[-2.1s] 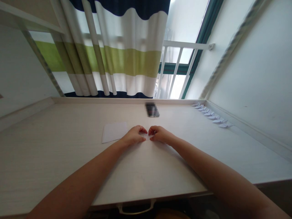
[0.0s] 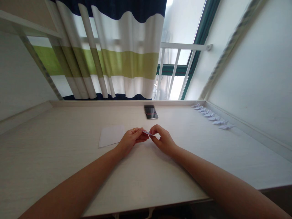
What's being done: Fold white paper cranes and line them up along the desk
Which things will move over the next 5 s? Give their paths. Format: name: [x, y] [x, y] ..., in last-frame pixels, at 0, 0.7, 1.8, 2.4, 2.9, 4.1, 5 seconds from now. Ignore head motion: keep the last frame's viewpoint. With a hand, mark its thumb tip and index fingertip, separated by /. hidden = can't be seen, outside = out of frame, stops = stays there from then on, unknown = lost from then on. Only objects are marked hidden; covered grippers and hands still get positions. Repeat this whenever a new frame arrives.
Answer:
folded white paper: [146, 133] [151, 135] [146, 142] [144, 143] [143, 142] [144, 144] [145, 145]
left hand: [143, 128]/[147, 132] [147, 133]/[148, 131] [146, 135]/[147, 131] [145, 134]/[144, 129] [144, 132]/[143, 128] [147, 132]/[145, 131] [148, 136]/[145, 134]
right hand: [152, 136]/[152, 135] [153, 137]/[149, 135] [150, 136]/[148, 132] [153, 137]/[146, 136] [154, 138]/[144, 138] [148, 137]/[148, 138] [148, 136]/[150, 139]

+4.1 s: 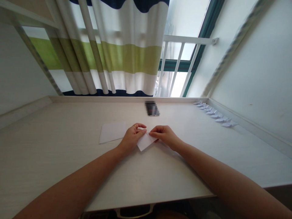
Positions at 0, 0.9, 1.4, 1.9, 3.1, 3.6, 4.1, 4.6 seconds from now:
left hand: [148, 128]/[146, 128] [150, 132]/[147, 131] [149, 133]/[147, 134] [150, 130]/[148, 133] [150, 133]/[148, 134] [150, 134]/[147, 134] [148, 132]/[145, 133] [145, 131]/[143, 131]
right hand: [149, 133]/[150, 135] [150, 133]/[152, 135] [149, 135]/[151, 137] [150, 134]/[152, 136] [149, 135]/[153, 137] [149, 135]/[151, 137] [154, 135]/[157, 136] [158, 126]/[160, 129]

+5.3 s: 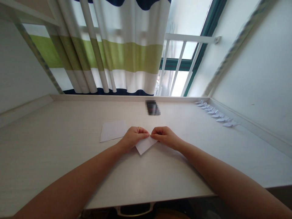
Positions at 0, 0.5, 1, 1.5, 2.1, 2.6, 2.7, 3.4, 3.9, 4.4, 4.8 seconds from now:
folded white paper: [146, 144] [150, 144] [151, 143] [147, 146] [149, 144] [150, 144] [150, 143] [148, 145] [150, 134] [154, 132] [151, 137]
left hand: [150, 135]/[148, 135] [150, 135]/[147, 137] [150, 136]/[148, 137] [147, 137]/[148, 139] [150, 139]/[150, 139] [149, 139]/[148, 138] [149, 139]/[148, 138] [148, 137]/[147, 142] [145, 125]/[149, 132] [150, 130]/[148, 131] [150, 131]/[149, 133]
right hand: [152, 136]/[153, 139] [156, 130]/[158, 132] [157, 128]/[158, 130] [153, 137]/[150, 137] [153, 139]/[149, 139] [160, 136]/[162, 141] [160, 136]/[163, 140] [147, 158]/[150, 141] [153, 136]/[150, 140] [153, 129]/[151, 131] [153, 131]/[150, 131]

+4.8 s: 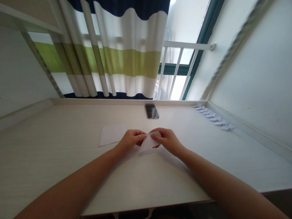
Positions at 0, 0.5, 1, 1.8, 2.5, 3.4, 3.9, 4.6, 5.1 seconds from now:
right hand: [151, 135]/[149, 134] [153, 137]/[146, 136] [154, 140]/[146, 137] [152, 133]/[147, 133] [148, 137]/[149, 140] [149, 137]/[150, 139] [148, 138]/[150, 140] stops

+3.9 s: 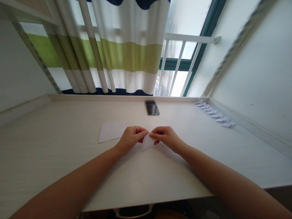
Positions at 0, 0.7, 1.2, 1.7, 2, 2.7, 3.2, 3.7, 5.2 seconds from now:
left hand: [149, 131]/[149, 133] [149, 133]/[149, 135] [150, 133]/[149, 135] [148, 131]/[147, 132] [148, 130]/[146, 132] [151, 135]/[149, 137] [147, 130]/[145, 132] [147, 132]/[146, 134] [152, 146]/[152, 142]
right hand: [148, 135]/[150, 137] [149, 135]/[151, 138] [150, 136]/[152, 137] [151, 135]/[153, 138] [153, 134]/[155, 138] [150, 136]/[151, 142] [156, 135]/[159, 140] [153, 132]/[153, 136] [158, 140]/[159, 144]

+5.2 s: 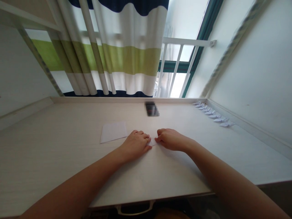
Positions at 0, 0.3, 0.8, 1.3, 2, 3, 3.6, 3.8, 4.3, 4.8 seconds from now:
folded white paper: [152, 142] [153, 142] [151, 142] [151, 143] [150, 143] [149, 139] [147, 134] [146, 138] [145, 131] [152, 134]
left hand: [152, 146]/[152, 142] [152, 146]/[152, 141] [152, 146]/[152, 140] [154, 149]/[151, 138] [151, 148]/[152, 136] [145, 140]/[150, 133] [147, 126]/[150, 129] [149, 132]/[150, 132] [142, 126]/[140, 123] [149, 131]/[146, 130]
right hand: [158, 140]/[159, 144] [165, 142]/[167, 146] [160, 141]/[156, 142] [159, 142]/[157, 142] [155, 148]/[158, 146] [155, 143]/[151, 140] [154, 132]/[149, 133] [153, 134]/[147, 135] [155, 126]/[155, 121] [149, 134]/[149, 133]

